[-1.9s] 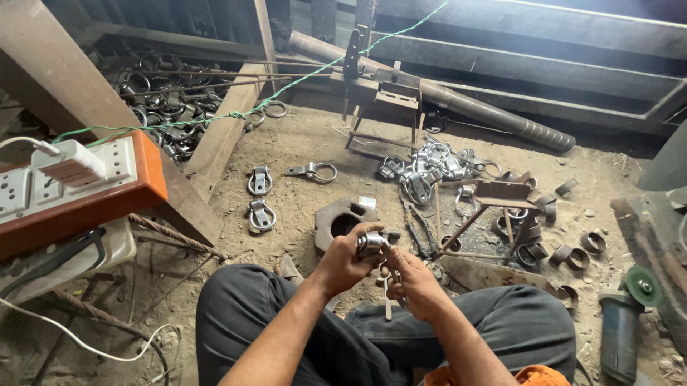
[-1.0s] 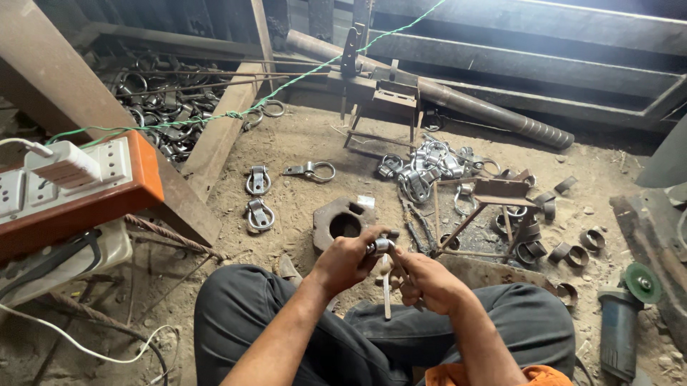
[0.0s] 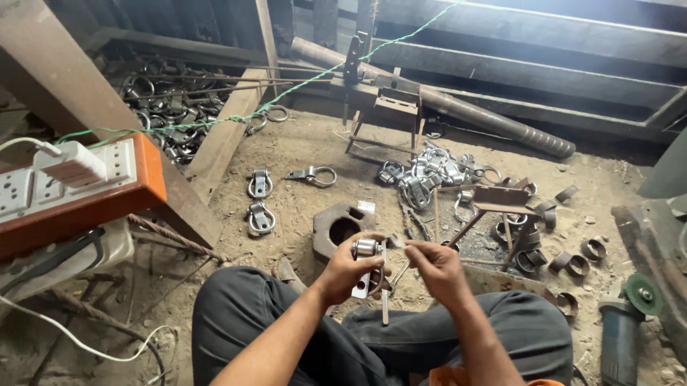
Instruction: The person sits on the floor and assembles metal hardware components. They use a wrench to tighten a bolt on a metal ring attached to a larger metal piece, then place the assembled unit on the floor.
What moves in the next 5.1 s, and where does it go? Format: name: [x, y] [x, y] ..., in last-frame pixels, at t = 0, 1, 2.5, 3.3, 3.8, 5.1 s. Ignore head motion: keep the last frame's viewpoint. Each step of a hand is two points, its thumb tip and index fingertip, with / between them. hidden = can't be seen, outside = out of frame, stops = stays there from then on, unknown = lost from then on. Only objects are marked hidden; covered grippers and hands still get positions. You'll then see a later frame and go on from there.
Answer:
steel ring with bolted bracket: [367, 265] [368, 274] [369, 259] [363, 256] [364, 268] [389, 267]
open-ended wrench: [413, 248] [412, 264] [394, 268] [393, 267] [391, 264] [402, 271]
left hand: [380, 259]/[384, 237] [380, 276]/[395, 249] [384, 269]/[384, 238] [341, 224]/[371, 225] [355, 230]/[371, 232] [401, 302]/[399, 239]
right hand: [410, 252]/[404, 248] [396, 266]/[397, 258] [393, 258]/[379, 256] [363, 296]/[383, 238] [376, 269]/[383, 254] [406, 249]/[392, 255]

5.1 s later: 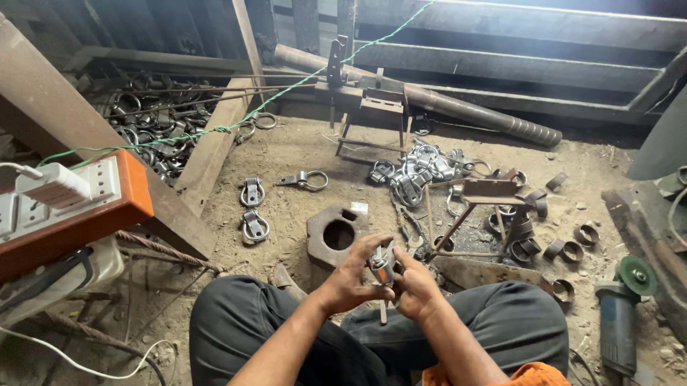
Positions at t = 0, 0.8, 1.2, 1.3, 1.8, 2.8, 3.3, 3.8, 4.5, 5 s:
steel ring with bolted bracket: [382, 265] [344, 253] [348, 254] [348, 258] [347, 251] [334, 245] [353, 243] [340, 245] [332, 239] [338, 256]
open-ended wrench: [396, 268] [401, 237] [366, 258] [376, 239] [433, 233] [407, 240] [401, 256] [419, 244] [427, 238] [436, 235]
left hand: [395, 300]/[390, 236] [338, 232]/[365, 230] [312, 233]/[362, 240] [319, 231]/[363, 246] [318, 230]/[361, 243] [298, 224]/[345, 231] [331, 235]/[341, 253] [318, 235]/[352, 240] [303, 230]/[342, 235] [309, 237]/[345, 243]
right hand: [399, 247]/[386, 253] [410, 246]/[395, 241] [383, 264]/[379, 267] [387, 264]/[385, 265] [415, 257]/[408, 259] [392, 257]/[378, 263] [401, 258]/[394, 263] [415, 251]/[410, 258] [426, 245]/[423, 254] [437, 241]/[430, 248]

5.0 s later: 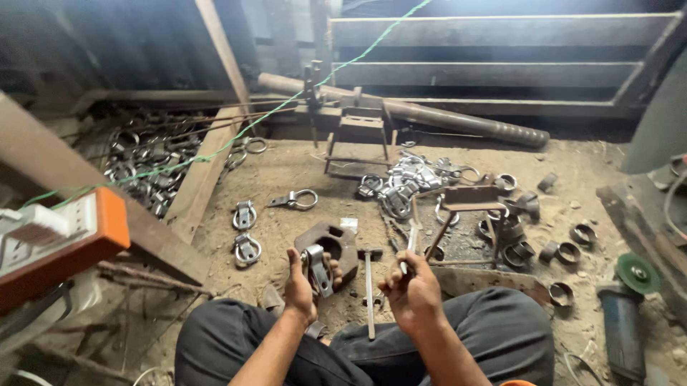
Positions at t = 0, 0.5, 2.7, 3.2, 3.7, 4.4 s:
steel ring with bolted bracket: [318, 270] [370, 265] hidden hidden hidden hidden
steel ring with bolted bracket: [295, 199] [295, 199] [295, 199] [292, 201] [285, 209] [312, 293]
open-ended wrench: [410, 248] [403, 258] hidden hidden [347, 294] [339, 274]
left hand: [289, 252]/[326, 257] [382, 239]/[381, 251] [291, 211]/[293, 210] [285, 216]/[292, 211] [282, 233]/[283, 215] [308, 300]/[320, 268]
right hand: [411, 253]/[404, 260] [404, 263]/[396, 272] unknown

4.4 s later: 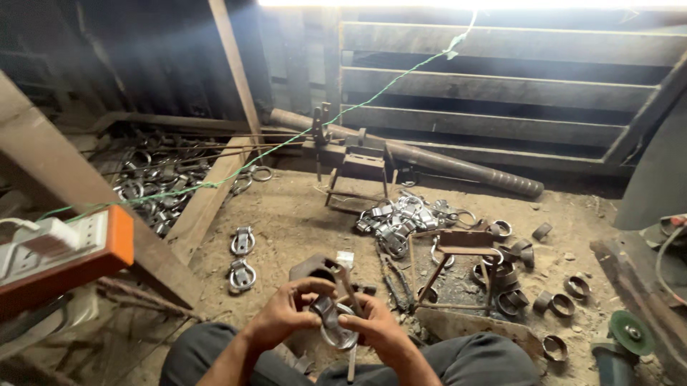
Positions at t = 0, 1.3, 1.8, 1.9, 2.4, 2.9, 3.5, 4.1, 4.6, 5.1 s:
steel ring with bolted bracket: [335, 322] [305, 313] [310, 314] [316, 315] [329, 319] [314, 326] [317, 317] [321, 316] [333, 352] [316, 318]
open-ended wrench: [351, 295] [344, 320] [338, 322] [342, 319] [358, 317] [363, 314] [336, 321] [341, 319] [381, 288] [338, 319]
left hand: [321, 321]/[334, 289] [295, 273]/[316, 295] [304, 274]/[322, 301] [309, 273]/[327, 300] [315, 272]/[336, 298] [323, 278]/[335, 310] [304, 278]/[319, 303] [307, 271]/[327, 296] [343, 302]/[346, 334] [303, 279]/[323, 300]
right hand: [340, 317]/[335, 307] [345, 318]/[342, 321] [342, 323]/[335, 331] [347, 317]/[341, 337] [355, 317]/[353, 325] [354, 318]/[373, 325] [339, 322]/[340, 348] [341, 317]/[346, 333] [379, 290]/[379, 308] [338, 319]/[345, 344]

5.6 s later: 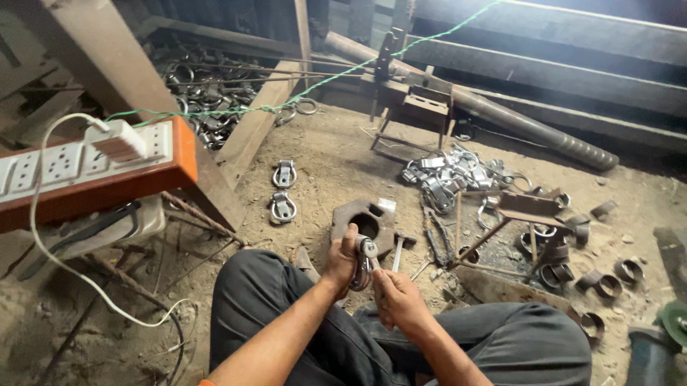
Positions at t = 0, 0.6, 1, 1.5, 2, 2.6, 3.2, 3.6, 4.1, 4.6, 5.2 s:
open-ended wrench: [377, 270] [387, 274] [397, 274] [375, 280] stops
left hand: [350, 226]/[368, 253] [362, 225]/[370, 258] [361, 236]/[376, 260] [343, 232]/[363, 254] [345, 233]/[362, 257] stops
right hand: [378, 271]/[379, 295] [383, 273]/[394, 298] [392, 275]/[407, 292] [381, 270]/[379, 294] [383, 270]/[386, 296] [382, 273]/[382, 295] [383, 273]/[383, 299] [379, 275]/[382, 300] [379, 275]/[382, 300] [375, 280]/[378, 297] [372, 280]/[380, 300]

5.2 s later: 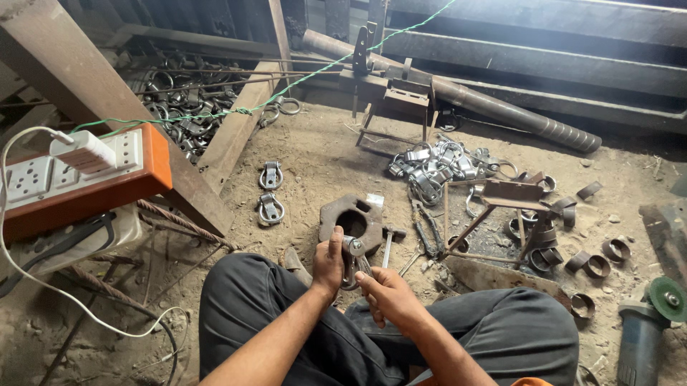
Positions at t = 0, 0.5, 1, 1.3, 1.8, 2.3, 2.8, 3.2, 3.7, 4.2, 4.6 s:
open-ended wrench: [366, 272] [365, 273] [365, 271] [365, 271] [363, 272] [362, 272] [359, 273] [367, 267] [372, 261] [386, 258] [365, 272]
right hand: [359, 273]/[367, 292] [358, 275]/[366, 293] [357, 274]/[366, 291] [358, 275]/[366, 292] [366, 265]/[366, 291] [364, 265]/[364, 291] [362, 266]/[361, 294] [370, 261]/[376, 290] [371, 261]/[384, 287] [388, 254]/[393, 278] [372, 267]/[375, 296]

